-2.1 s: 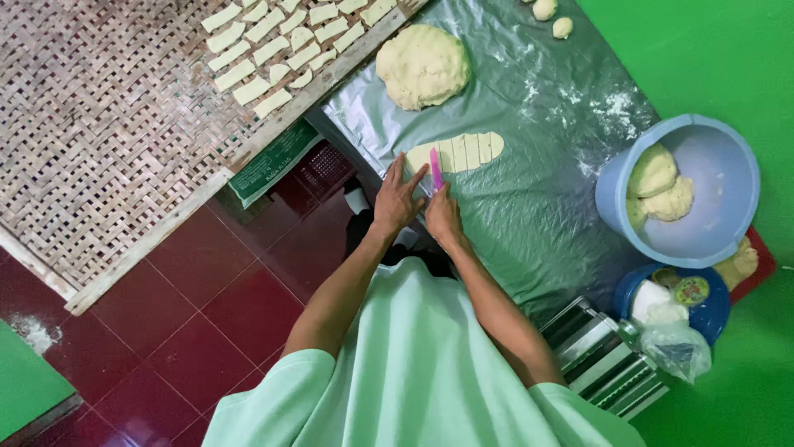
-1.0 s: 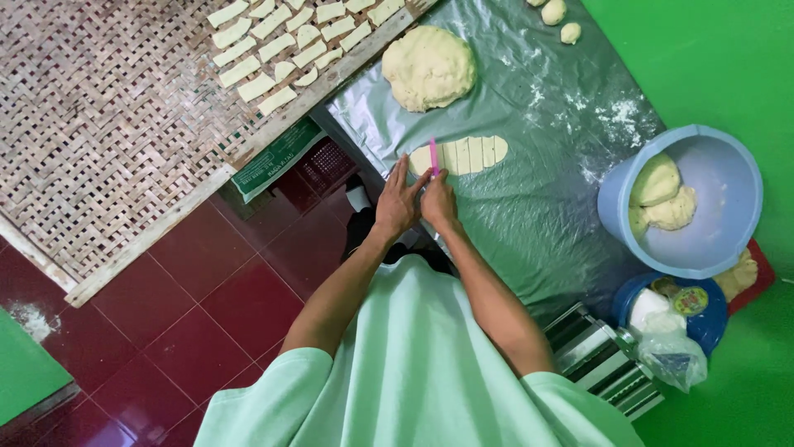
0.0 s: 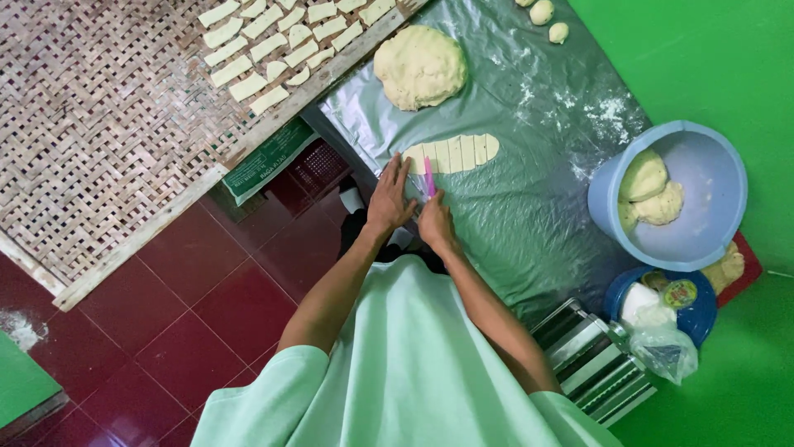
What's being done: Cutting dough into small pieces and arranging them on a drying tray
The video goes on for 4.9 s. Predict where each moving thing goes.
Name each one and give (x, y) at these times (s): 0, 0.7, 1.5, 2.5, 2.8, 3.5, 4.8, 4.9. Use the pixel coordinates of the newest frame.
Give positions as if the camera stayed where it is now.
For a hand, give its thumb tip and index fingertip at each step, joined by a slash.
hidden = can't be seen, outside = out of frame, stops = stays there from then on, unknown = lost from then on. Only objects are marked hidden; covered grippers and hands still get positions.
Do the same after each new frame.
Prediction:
pink plastic spatula: (432, 194) (429, 175) (421, 188) (416, 177) (420, 192) (450, 213) (423, 184) (423, 180)
left hand: (415, 201)/(409, 156) (412, 202)/(406, 155) (413, 199)/(404, 157) (407, 203)/(408, 160) (393, 193)/(404, 155) (400, 181)/(398, 150) stops
right hand: (428, 207)/(435, 195) (423, 193)/(431, 180) (416, 196)/(422, 185) (406, 182)/(417, 167) (414, 204)/(425, 189) (446, 218)/(449, 220) (416, 196)/(426, 181) (416, 190)/(425, 176)

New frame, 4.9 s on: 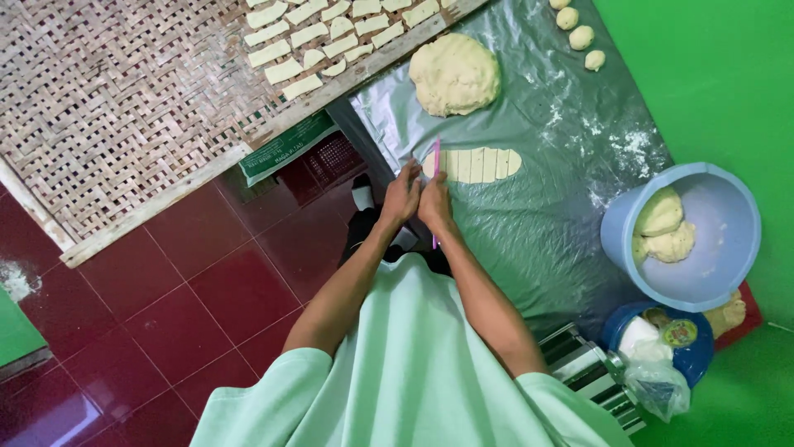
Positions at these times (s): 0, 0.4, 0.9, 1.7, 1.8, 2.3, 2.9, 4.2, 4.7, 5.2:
pink plastic spatula: (437, 183) (436, 197) (520, 223) (533, 219) (534, 214) (543, 234) (543, 234) (543, 234) hidden hidden
small rounded dough end piece: (428, 165) (428, 165) (428, 165) (431, 169) (433, 168) (429, 180) (416, 206) (92, 83) outside outside
half-moon dough end piece: (515, 161) (515, 161) (515, 161) (515, 161) (515, 161) (522, 174) (521, 179) (251, 116) (219, 34) outside
left hand: (416, 181)/(414, 159) (416, 179)/(413, 162) (425, 173)/(418, 161) (423, 178)/(421, 175) (424, 173)/(422, 174) (425, 180)/(421, 179) (418, 211)/(413, 206) (231, 127)/(194, 106) (180, 48)/(141, 31) (182, 31)/(148, 29)
right hand: (428, 191)/(439, 178) (430, 208)/(440, 195) (515, 227)/(522, 228) (524, 216)/(535, 210) (521, 205)/(530, 200) (514, 182)/(523, 175) (527, 182)/(531, 181) (253, 112)/(251, 100) (186, 19)/(187, 4) outside

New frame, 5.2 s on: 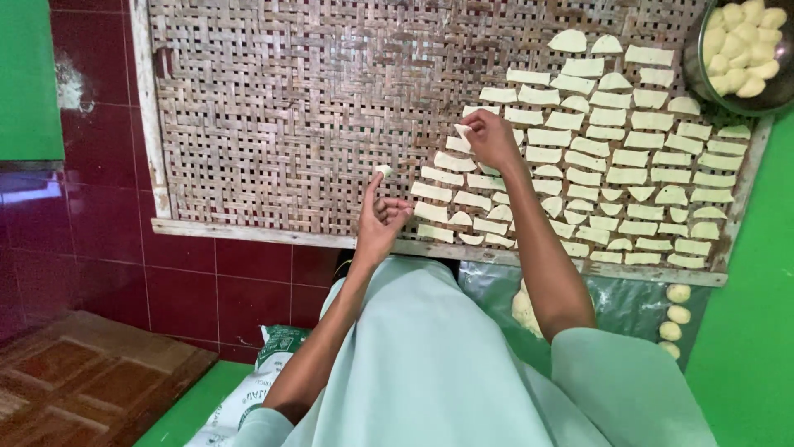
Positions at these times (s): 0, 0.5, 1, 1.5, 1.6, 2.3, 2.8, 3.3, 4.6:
small rounded dough end piece: (383, 170) (400, 160) (403, 156) (441, 167) (439, 168) (499, 81) (528, 44) (532, 47) hidden
left hand: (408, 212)/(381, 176) (423, 206)/(395, 166) (421, 198)/(399, 162) (441, 176)/(435, 165) (441, 173)/(435, 165) (489, 91)/(489, 74) (516, 46)/(513, 28) (512, 43)/(517, 27) (438, 333)/(436, 331)
right hand: (467, 134)/(462, 125) (463, 125)/(460, 120) (472, 122)/(474, 118) (454, 142)/(438, 146) (452, 151)/(434, 150) (514, 78)/(514, 72) (542, 47)/(544, 41) (552, 47)/(551, 45) (461, 350)/(463, 349)

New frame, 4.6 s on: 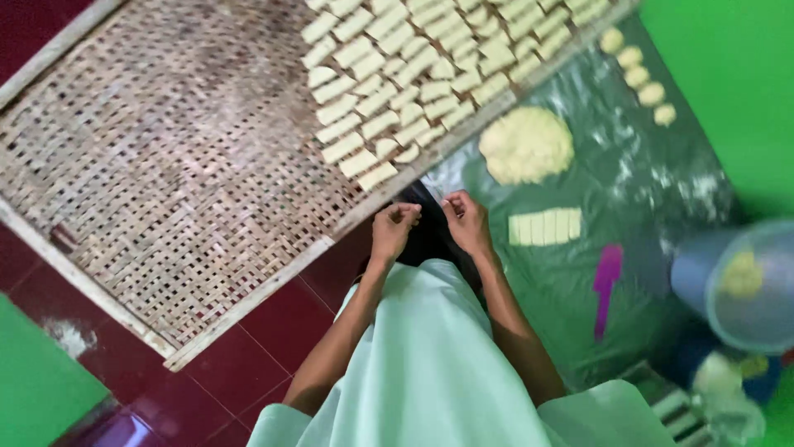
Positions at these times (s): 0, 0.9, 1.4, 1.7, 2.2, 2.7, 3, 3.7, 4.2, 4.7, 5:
rectangular dough strip: (514, 230) (514, 230) (526, 243) (534, 257) (519, 280) (505, 286) (497, 281) (491, 283) (451, 271) (376, 270) (363, 271)
rectangular dough strip: (525, 230) (525, 230) (525, 230) (525, 230) (525, 230) (538, 237) (547, 242) (541, 261) (442, 264) (364, 262) (344, 257)
left hand: (417, 208)/(418, 211) (515, 240)/(516, 224) (532, 238)/(524, 245) (546, 266)/(546, 263) (523, 281)/(520, 277) (511, 286)/(503, 274) (505, 283)/(496, 270) (494, 285)/(496, 275) (429, 266)/(440, 260) (353, 273)/(365, 262) (338, 273)/(348, 262)
right hand: (446, 205)/(447, 203) (545, 285)/(544, 279) (575, 292)/(572, 287) (574, 286)/(573, 281) (543, 248)/(537, 236) (533, 242)/(535, 240) (535, 252)/(539, 251) (549, 263)/(545, 258) (440, 266)/(432, 261) (347, 267)/(341, 263) (323, 257)/(319, 255)

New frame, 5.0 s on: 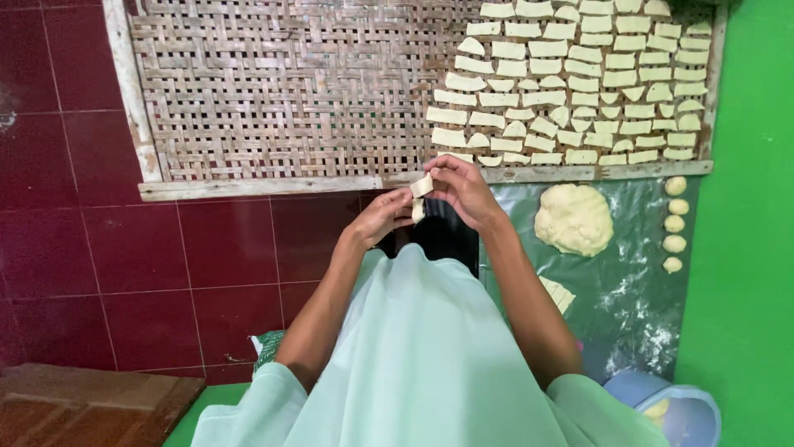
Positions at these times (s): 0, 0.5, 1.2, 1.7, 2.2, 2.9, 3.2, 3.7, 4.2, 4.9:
rectangular dough strip: (418, 211) (392, 184) (394, 178) (392, 174) (391, 176) (416, 144) (414, 145) (415, 149) (424, 149) (424, 149)
rectangular dough strip: (422, 186) (415, 167) (418, 165) (416, 165) (422, 161) stops
left hand: (409, 196)/(417, 193) (398, 170)/(396, 168) (404, 169)/(401, 168) (402, 167)/(400, 169) (393, 159)/(390, 155) (409, 142)/(402, 136) (404, 146)/(399, 138) (407, 150)/(401, 144) (410, 173)/(407, 167) (522, 329)/(516, 324)
right hand: (432, 171)/(426, 166) (431, 164)/(430, 153) (436, 166)/(433, 153) (433, 168)/(437, 157) (441, 163)/(440, 156) (425, 148)/(426, 140) (426, 149)/(427, 141) (430, 148)/(435, 145) (517, 210)/(520, 203) (589, 328)/(606, 322)

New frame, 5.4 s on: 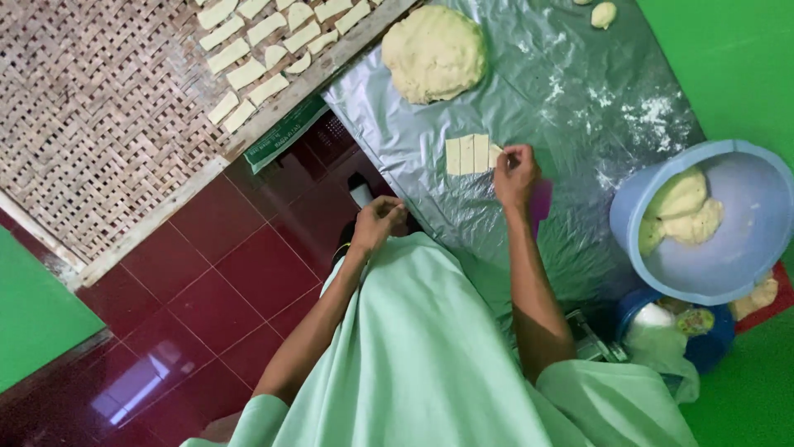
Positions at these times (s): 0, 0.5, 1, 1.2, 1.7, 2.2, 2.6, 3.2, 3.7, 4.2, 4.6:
rectangular dough strip: (495, 155) (438, 176) (294, 154) (254, 141) (226, 116) (216, 103) (215, 102) (201, 104) stops
left hand: (403, 208)/(404, 205) (389, 188)/(392, 183) (258, 179)/(271, 170) (204, 168)/(218, 159) (176, 125)/(179, 129) (161, 106)/(160, 110) (156, 104)/(154, 109) (303, 127)/(300, 129) (416, 187)/(424, 162) (464, 188)/(467, 163) (476, 157)/(480, 172)
right hand: (503, 155)/(506, 153) (435, 182)/(436, 179) (259, 162)/(251, 149) (201, 152)/(199, 142) (169, 110)/(181, 104) (161, 82)/(156, 72) (158, 80)/(157, 77) (313, 130)/(309, 118) (468, 193)/(471, 187) (485, 176)/(489, 175) (501, 164)/(504, 160)

